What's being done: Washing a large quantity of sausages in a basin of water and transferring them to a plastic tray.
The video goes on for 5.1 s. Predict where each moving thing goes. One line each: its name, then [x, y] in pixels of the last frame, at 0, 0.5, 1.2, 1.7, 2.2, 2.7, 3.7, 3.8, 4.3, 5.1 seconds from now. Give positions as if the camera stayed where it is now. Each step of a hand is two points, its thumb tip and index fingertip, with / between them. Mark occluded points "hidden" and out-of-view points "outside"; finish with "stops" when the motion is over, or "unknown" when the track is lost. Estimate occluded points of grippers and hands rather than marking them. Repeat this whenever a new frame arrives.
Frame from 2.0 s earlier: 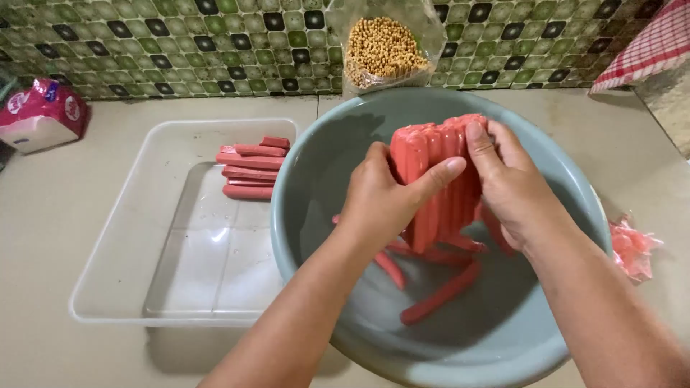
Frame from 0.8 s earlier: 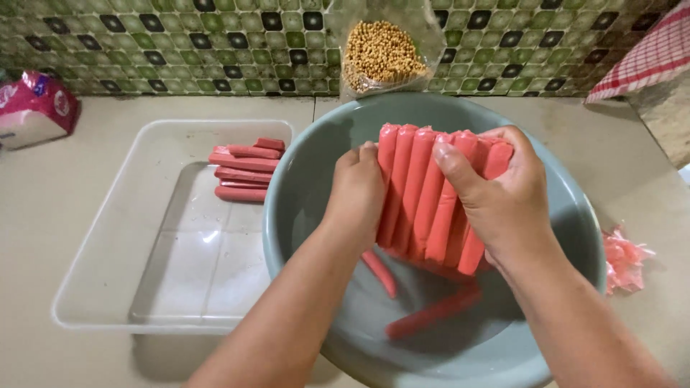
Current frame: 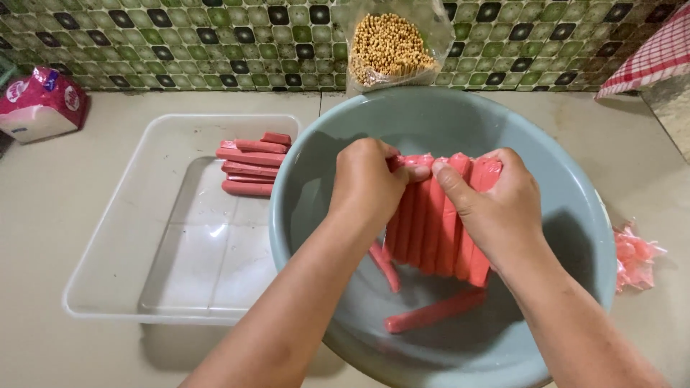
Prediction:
bundle of red sausages stuck together: [437, 218] [458, 179] [398, 213] [397, 216] [404, 211] [406, 212] [405, 218] [405, 215] [414, 213] [426, 210]
left hand: [422, 168]/[396, 183] [422, 174]/[403, 197] [398, 205]/[362, 189] [399, 214]/[371, 176] [408, 227]/[382, 176] [418, 234]/[391, 176] [405, 242]/[391, 183] [405, 239]/[392, 181] [411, 240]/[402, 181] [416, 235]/[399, 208]
right hand: [440, 166]/[473, 181] [507, 138]/[523, 170] [436, 198]/[437, 199] [442, 180]/[439, 165] [428, 173]/[417, 176] [421, 181]/[416, 180] [423, 185]/[415, 188] [424, 186]/[416, 191] [440, 193]/[422, 189] [431, 198]/[417, 205]

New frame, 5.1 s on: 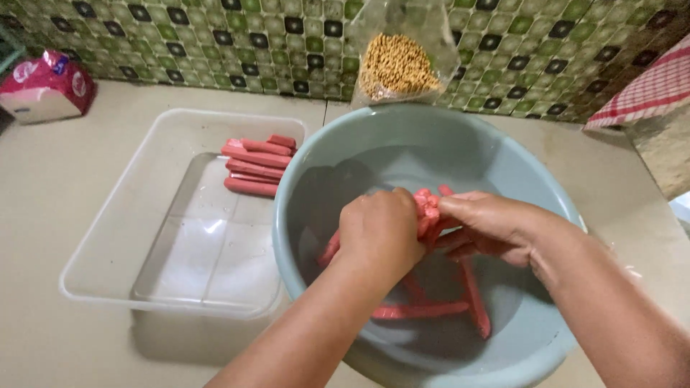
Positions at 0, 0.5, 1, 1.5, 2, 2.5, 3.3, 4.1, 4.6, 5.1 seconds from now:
bundle of red sausages stuck together: [423, 221] [414, 223] [402, 226] [410, 227] [416, 225] [408, 223] [404, 228] [388, 219] [384, 221] [381, 224]
single red sausage: hidden hidden hidden hidden hidden hidden [447, 254] [438, 220] [417, 218] [446, 300]
left hand: [412, 244]/[397, 217] [421, 245]/[392, 221] [415, 242]/[388, 211] [419, 247]/[389, 219] [426, 246]/[395, 219] [417, 240]/[399, 206] [410, 252]/[391, 208] [403, 236]/[380, 197] [398, 233]/[370, 195] [396, 223]/[360, 201]
right hand: [429, 210]/[414, 216] [428, 220]/[406, 219] [424, 215]/[421, 210] [419, 214]/[412, 226] [426, 220]/[419, 232] [435, 224]/[447, 240] [419, 265]/[424, 248] [414, 233]/[424, 209] [412, 248]/[423, 210] [405, 216]/[428, 240]

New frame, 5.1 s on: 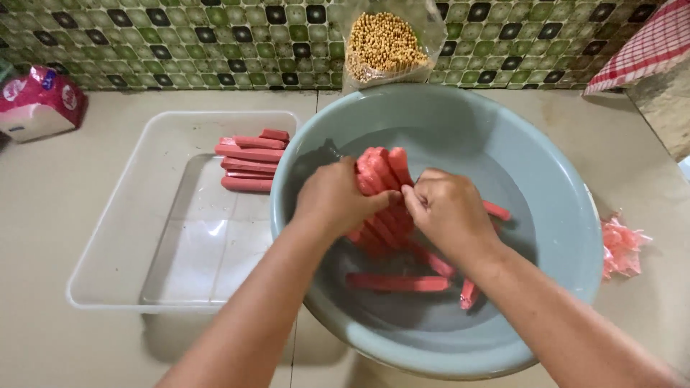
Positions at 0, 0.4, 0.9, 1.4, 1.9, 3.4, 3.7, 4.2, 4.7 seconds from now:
bundle of red sausages stuck together: [381, 203] [383, 197] [389, 196] [390, 196] [393, 199] [403, 209] [402, 203] [400, 213] [412, 224]
single red sausage: [401, 172] [402, 168] [409, 172] [409, 172] [415, 176] [437, 155] [424, 151] [436, 159] [451, 166]
left hand: [395, 200]/[357, 182] [404, 195]/[356, 176] [404, 198]/[362, 177] [407, 209]/[363, 177] [408, 215]/[367, 179] [416, 203]/[381, 188] [413, 194]/[380, 183] [413, 200]/[381, 185] [429, 204]/[404, 195]
right hand: [405, 193]/[431, 215] [418, 190]/[425, 192] [423, 212]/[429, 206] [416, 192]/[419, 202] [399, 177]/[422, 207] [433, 165]/[443, 180] [416, 168]/[428, 198] [421, 172]/[431, 167] [435, 177]/[434, 178]

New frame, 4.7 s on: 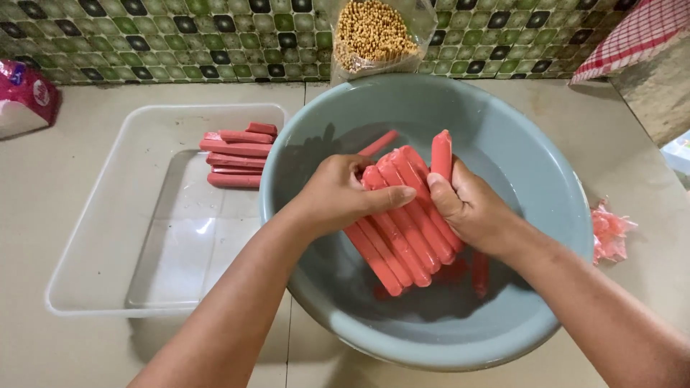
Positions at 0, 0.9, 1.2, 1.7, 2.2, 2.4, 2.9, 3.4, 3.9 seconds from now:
bundle of red sausages stuck together: [403, 221] [403, 227] [408, 193] [399, 206] [386, 228] [396, 237] [398, 224] [394, 226] [388, 232]
single red sausage: [441, 162] [440, 188] [450, 165] [430, 172] [427, 186] [444, 200] [447, 193] [433, 201] [434, 194]
left hand: [420, 201]/[395, 192] [409, 213]/[380, 199] [428, 188]/[391, 162] [410, 194]/[377, 182] [398, 208]/[372, 200] [411, 226]/[378, 207] [410, 217]/[386, 195] [414, 214]/[372, 200] [391, 198]/[358, 203]
right hand: [425, 174]/[424, 175] [407, 205]/[409, 207] [430, 211]/[424, 200] [410, 179]/[411, 205] [428, 198]/[425, 203] [413, 225]/[413, 214] [414, 217]/[429, 206] [423, 216]/[438, 227] [425, 205]/[434, 224]

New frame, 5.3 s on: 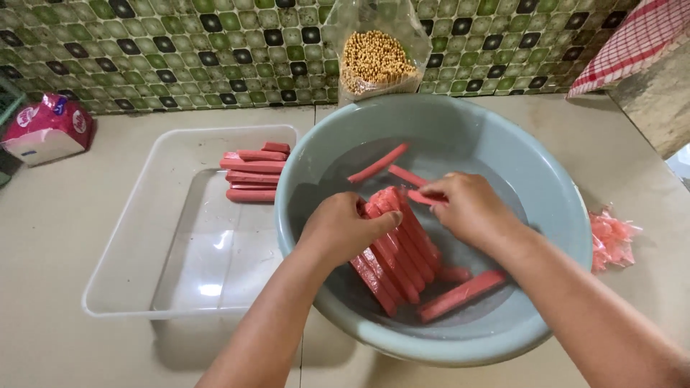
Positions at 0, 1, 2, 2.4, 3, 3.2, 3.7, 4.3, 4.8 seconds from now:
bundle of red sausages stuck together: [395, 250] [409, 233] [406, 197] [405, 197] [390, 211] [388, 216] [383, 212] [389, 224] [392, 219]
left hand: [398, 222]/[371, 230] [415, 235]/[396, 203] [356, 141]/[371, 188] [353, 144]/[373, 182] [363, 145]/[352, 192] [364, 149]/[349, 196] [354, 153]/[362, 195] [365, 164]/[377, 188] [369, 156]/[371, 176]
right hand: [434, 206]/[425, 195] [416, 179]/[399, 181] [436, 120]/[422, 173] [436, 123]/[421, 169] [431, 192]/[421, 175] [432, 228]/[419, 191] [407, 293]/[410, 170] [425, 299]/[420, 185] [406, 202]/[423, 184]

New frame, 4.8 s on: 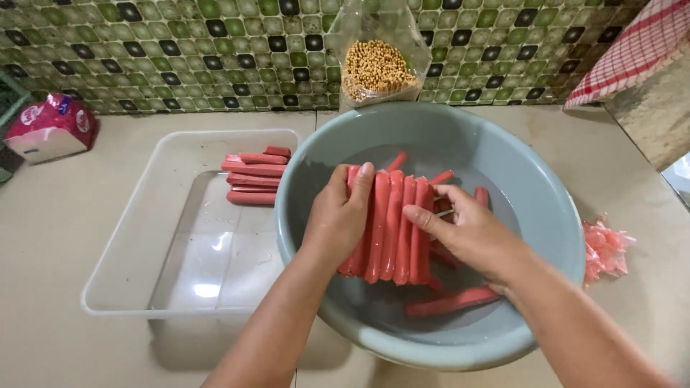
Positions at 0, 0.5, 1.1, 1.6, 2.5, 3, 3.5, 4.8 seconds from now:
bundle of red sausages stuck together: [388, 226] [397, 232] [403, 221] [404, 219] [404, 223] [398, 226] [404, 232] [410, 235]
left hand: [367, 165]/[368, 184] [388, 183]/[375, 204] [419, 233]/[372, 199] [416, 231]/[371, 197] [419, 231]/[365, 211] [386, 243]/[373, 205] [372, 233]/[370, 213] [401, 207]/[400, 190]
right hand: [401, 210]/[419, 193] [400, 232]/[434, 203] [423, 226]/[447, 186] [414, 227]/[446, 189] [413, 226]/[443, 197] [417, 226]/[432, 185] [410, 254]/[410, 193] [408, 226]/[432, 190]

